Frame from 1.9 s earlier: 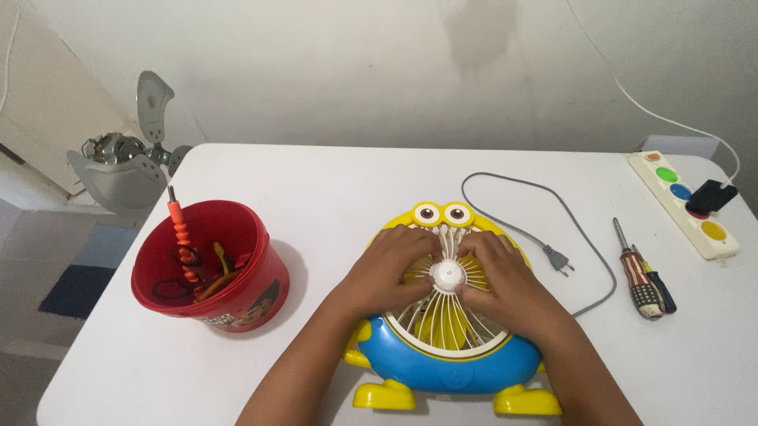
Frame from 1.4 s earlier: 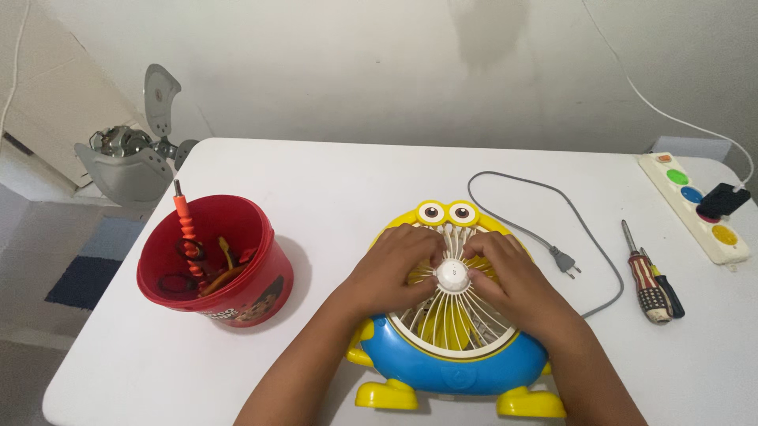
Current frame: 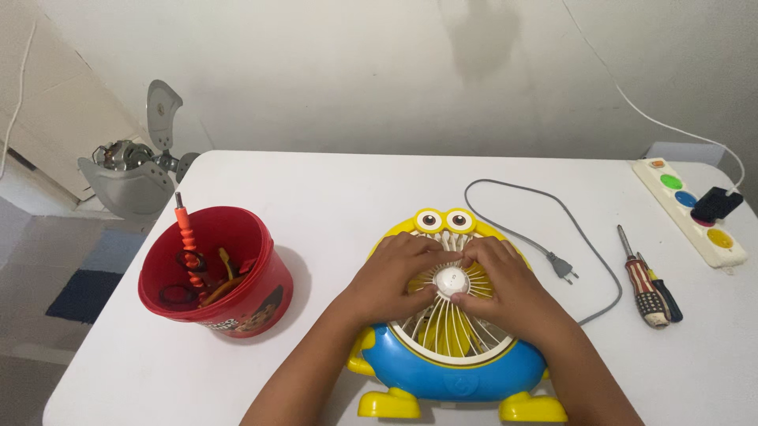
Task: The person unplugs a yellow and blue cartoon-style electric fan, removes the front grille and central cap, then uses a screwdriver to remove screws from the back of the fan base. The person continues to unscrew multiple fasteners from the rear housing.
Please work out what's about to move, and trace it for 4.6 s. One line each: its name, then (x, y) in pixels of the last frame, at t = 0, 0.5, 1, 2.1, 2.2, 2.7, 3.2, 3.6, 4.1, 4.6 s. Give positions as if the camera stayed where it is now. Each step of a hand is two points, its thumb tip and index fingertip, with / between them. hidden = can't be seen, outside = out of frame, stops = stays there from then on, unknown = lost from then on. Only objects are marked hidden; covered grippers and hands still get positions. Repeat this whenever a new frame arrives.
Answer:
round white cap: (451, 282) (452, 280) (453, 282) (452, 280) (452, 279) (467, 262) (491, 240) (505, 229) (597, 236) (712, 306)
left hand: (432, 297)/(458, 257) (437, 295)/(444, 256) (443, 301)/(450, 263) (449, 304)/(444, 257) (447, 301)/(445, 259) (446, 294)/(444, 263) (444, 289)/(453, 273) (465, 283)/(462, 272) (459, 269)/(444, 273) (471, 268)/(444, 271)
right hand: (451, 301)/(465, 265) (470, 283)/(472, 260) (464, 284)/(470, 263) (468, 288)/(463, 261) (459, 295)/(462, 262) (468, 273)/(466, 258) (495, 239)/(489, 245) (508, 232)/(495, 233) (609, 231)/(575, 242) (717, 299)/(701, 294)

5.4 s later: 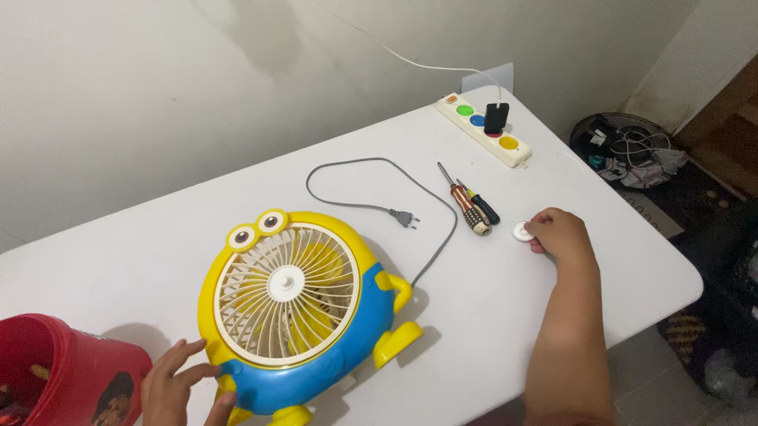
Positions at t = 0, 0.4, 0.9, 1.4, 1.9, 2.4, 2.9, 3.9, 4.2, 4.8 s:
yellow and blue cartoon fan: (298, 310) (298, 310) (295, 313) (305, 300) (311, 289) (316, 284) (234, 300) (274, 298) (280, 293) (280, 293)
left hand: (233, 391)/(219, 367) (236, 422)/(217, 367) (240, 417)/(208, 368) (236, 419)/(188, 355) outside/(208, 356) outside/(259, 364) outside/(169, 360) (169, 389)/(186, 355) (216, 381)/(193, 349) (251, 377)/(206, 348)
right hand: (527, 227)/(530, 227) (522, 216)/(531, 205) (408, 312)/(398, 273) (392, 331)/(403, 302) (360, 311)/(392, 274) (322, 315)/(338, 274) outside/(135, 421) outside outside (490, 209)/(482, 203)

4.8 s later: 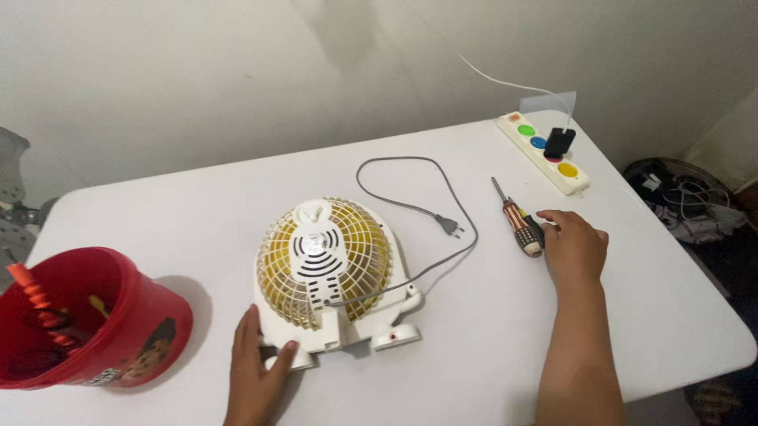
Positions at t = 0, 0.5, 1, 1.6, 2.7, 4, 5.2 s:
black and yellow screwdriver: (529, 221) (531, 223) (544, 204) (490, 233) (397, 336) (383, 323) (392, 325)
left hand: (292, 344)/(254, 309) (290, 350)/(257, 309) (287, 360)/(260, 328) (292, 385)/(273, 355) (393, 406)/(383, 355) (385, 407)/(374, 356) (353, 352)/(334, 311)
right hand: (546, 229)/(538, 223) (539, 244)/(532, 230) (561, 216)/(559, 199) (501, 224)/(501, 210) (386, 353)/(386, 322) (364, 326)/(402, 330) (392, 345)/(381, 314)

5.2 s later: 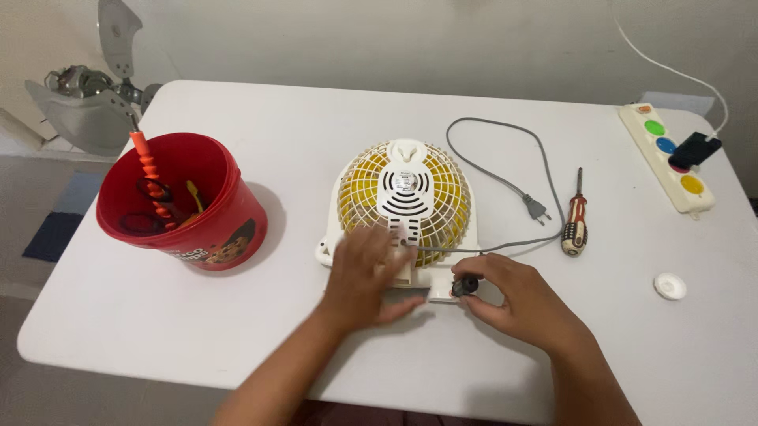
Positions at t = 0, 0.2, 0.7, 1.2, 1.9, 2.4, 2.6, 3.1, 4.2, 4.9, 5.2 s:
left hand: (420, 300)/(415, 255) (412, 294)/(418, 227) (402, 297)/(392, 210) (397, 295)/(389, 208) (399, 294)/(390, 207) outside outside outside (359, 306)/(342, 282) (366, 304)/(342, 279) (415, 339)/(407, 319)
right hand: (464, 304)/(460, 271) (471, 310)/(457, 285) (453, 294)/(470, 275) (464, 300)/(472, 268) (452, 293)/(464, 261) (470, 299)/(465, 276) (470, 295)/(463, 273) (455, 282)/(460, 251) (445, 292)/(464, 243) (463, 295)/(484, 255) (467, 299)/(462, 276)

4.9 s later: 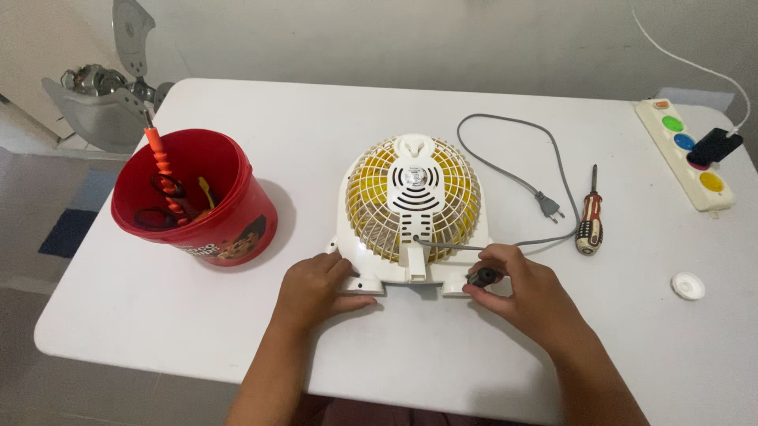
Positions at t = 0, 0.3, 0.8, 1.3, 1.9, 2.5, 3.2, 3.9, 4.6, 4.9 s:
left hand: (371, 301)/(348, 277) (421, 336)/(412, 316) (450, 344)/(448, 304) (448, 342)/(457, 301) (449, 339)/(453, 300) stops
right hand: (468, 292)/(490, 252) (472, 296)/(467, 273) (455, 285)/(474, 259) (467, 289)/(476, 261) (450, 290)/(466, 250) (466, 300)/(458, 269) (468, 292)/(471, 258) (457, 292)/(471, 257) (471, 287)/(470, 260) (476, 289)/(470, 264)

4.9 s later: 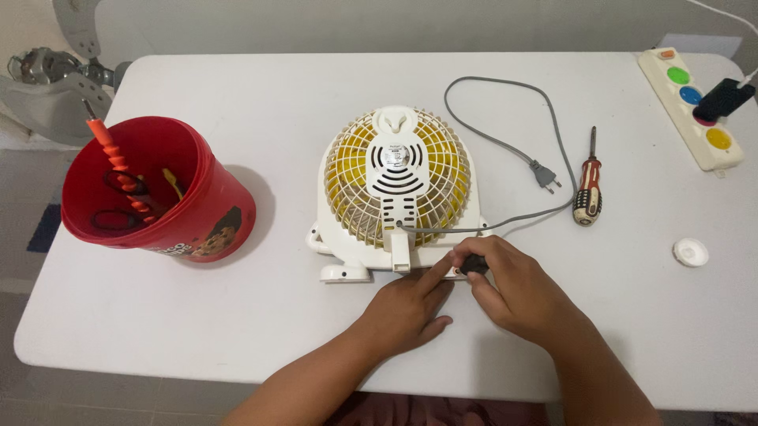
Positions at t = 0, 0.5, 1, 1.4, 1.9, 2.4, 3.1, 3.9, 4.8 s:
black and yellow screwdriver: (471, 264) (471, 263) (468, 267) (471, 268) (475, 268) (480, 267) (494, 259) (498, 249) (485, 259)
left hand: (445, 325)/(446, 289) (444, 326)/(446, 287) (444, 327)/(446, 288) (444, 325)/(447, 287) (444, 324)/(448, 286) (445, 325)/(447, 291) (445, 322)/(451, 269) (443, 302)/(450, 263) (439, 291)/(435, 283)
right hand: (472, 276)/(464, 250) (453, 280)/(468, 236) (469, 279)/(459, 252) (474, 280)/(460, 253) (478, 280)/(467, 252) (480, 279)/(474, 250) (495, 269)/(499, 244) (502, 252)/(506, 231) (495, 263)/(496, 242)

